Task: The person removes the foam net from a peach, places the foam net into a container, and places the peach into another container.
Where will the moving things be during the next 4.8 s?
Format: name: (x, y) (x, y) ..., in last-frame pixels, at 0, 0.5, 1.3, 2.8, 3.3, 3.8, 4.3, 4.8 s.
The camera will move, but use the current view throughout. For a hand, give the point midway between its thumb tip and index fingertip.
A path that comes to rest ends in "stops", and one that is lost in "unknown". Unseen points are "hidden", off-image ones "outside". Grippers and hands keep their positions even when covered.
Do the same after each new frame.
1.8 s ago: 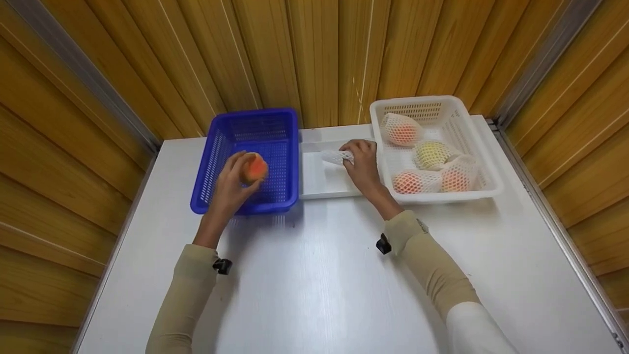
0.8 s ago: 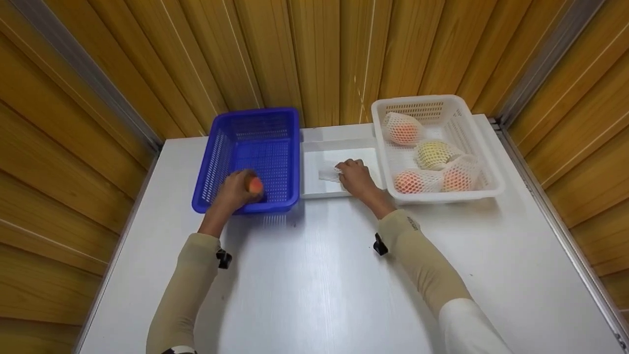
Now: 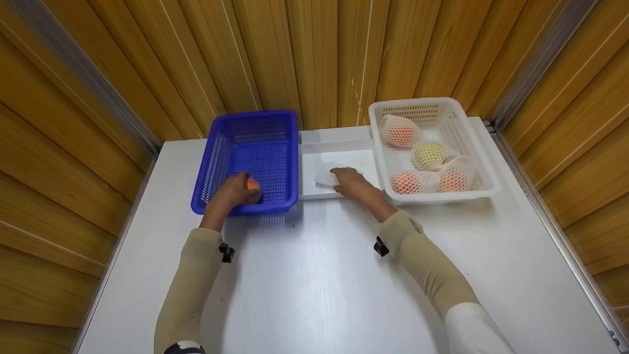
orange-red peach: (251, 187) hidden hidden (240, 195) stops
left hand: (257, 185) (252, 188) (264, 184) (330, 201) (348, 200) (369, 190) (378, 184) (387, 181)
right hand: (338, 182) (339, 175) (363, 165) (406, 161) (409, 163) (409, 166) stops

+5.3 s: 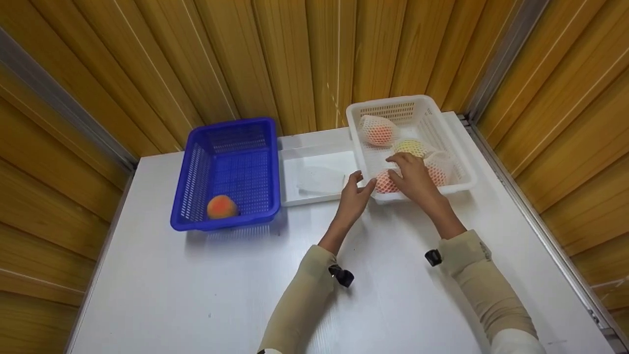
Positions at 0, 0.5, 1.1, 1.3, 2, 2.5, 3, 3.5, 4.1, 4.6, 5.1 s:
right hand: (394, 169) (397, 167) (400, 169) (400, 169) (389, 176) (384, 182) (382, 185) (381, 186) (380, 186) (383, 184) (383, 177)

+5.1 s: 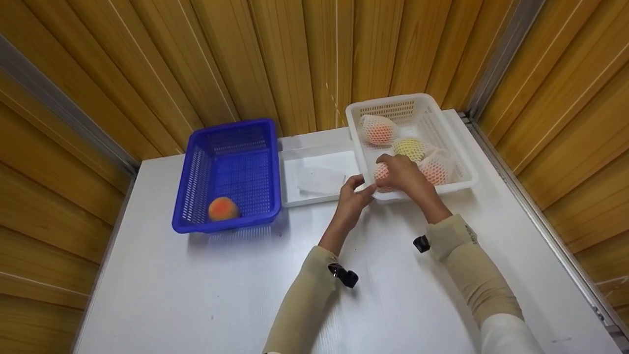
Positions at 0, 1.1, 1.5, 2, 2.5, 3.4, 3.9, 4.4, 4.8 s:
orange-red peach: (385, 172) (391, 157) (388, 157) (375, 166) (354, 186) (332, 209) (325, 212) stops
white foam net: (384, 172) (390, 158) (387, 158) (372, 168) (351, 187) (330, 210) (323, 213) stops
left hand: (378, 183) (377, 183) (372, 182) (347, 186) (331, 196) (313, 207) (309, 207) (311, 211) (307, 212)
right hand: (383, 176) (388, 160) (387, 158) (371, 168) (350, 188) (329, 212) (325, 212) (324, 218) (329, 216)

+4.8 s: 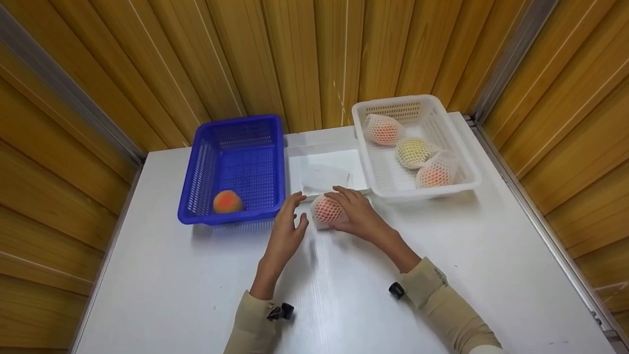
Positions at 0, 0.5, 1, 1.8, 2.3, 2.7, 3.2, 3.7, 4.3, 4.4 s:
orange-red peach: (328, 209) (329, 209) (330, 210) (327, 211) (327, 209) (332, 202) (339, 194) (340, 196) (335, 200) (335, 200)
white foam net: (327, 210) (328, 210) (329, 211) (326, 212) (325, 211) (329, 203) (334, 195) (335, 197) (330, 199) (330, 199)
left hand: (311, 208) (312, 210) (320, 211) (320, 211) (317, 210) (316, 207) (313, 203) (316, 201) (324, 204) (324, 203)
right hand: (332, 213) (336, 212) (334, 213) (326, 215) (326, 213) (328, 205) (334, 198) (335, 200) (331, 203) (331, 204)

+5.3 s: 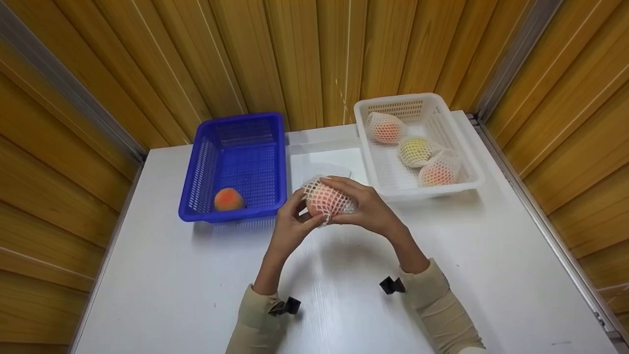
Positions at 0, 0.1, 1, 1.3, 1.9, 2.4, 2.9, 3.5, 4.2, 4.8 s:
orange-red peach: (324, 201) (323, 201) (315, 200) (312, 200) (303, 199) (300, 200) (292, 202) (279, 200) (266, 202) (257, 198)
white foam net: (329, 199) (329, 199) (328, 195) (327, 195) (332, 192) (340, 187) (348, 184) (352, 181) (357, 176) (353, 174)
left hand: (327, 204) (328, 204) (319, 201) (317, 200) (308, 199) (304, 200) (297, 202) (284, 202) (271, 202) (263, 199)
right hand: (330, 205) (331, 206) (339, 199) (341, 198) (350, 193) (356, 188) (360, 187) (363, 185) (369, 174) (365, 175)

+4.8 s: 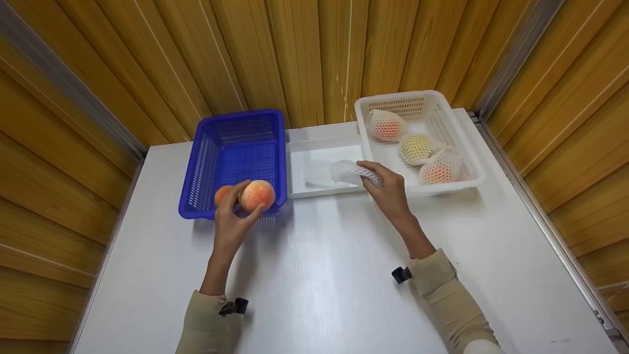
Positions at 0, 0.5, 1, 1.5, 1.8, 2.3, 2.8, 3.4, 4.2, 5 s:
orange-red peach: (258, 196) (249, 192) (248, 188) (245, 184) (241, 182) (244, 181) (255, 186) (258, 190) stops
white foam net: (354, 172) (350, 170) (346, 169) (338, 161) (335, 159) (329, 158) (325, 163) stops
left hand: (263, 197) (253, 193) (254, 187) (253, 183) (250, 181) (253, 181) (266, 186) (270, 189) (259, 178) (279, 191)
right hand: (365, 173) (362, 170) (357, 169) (350, 162) (347, 161) (342, 159) (337, 165) (330, 177) (333, 172) (339, 178)

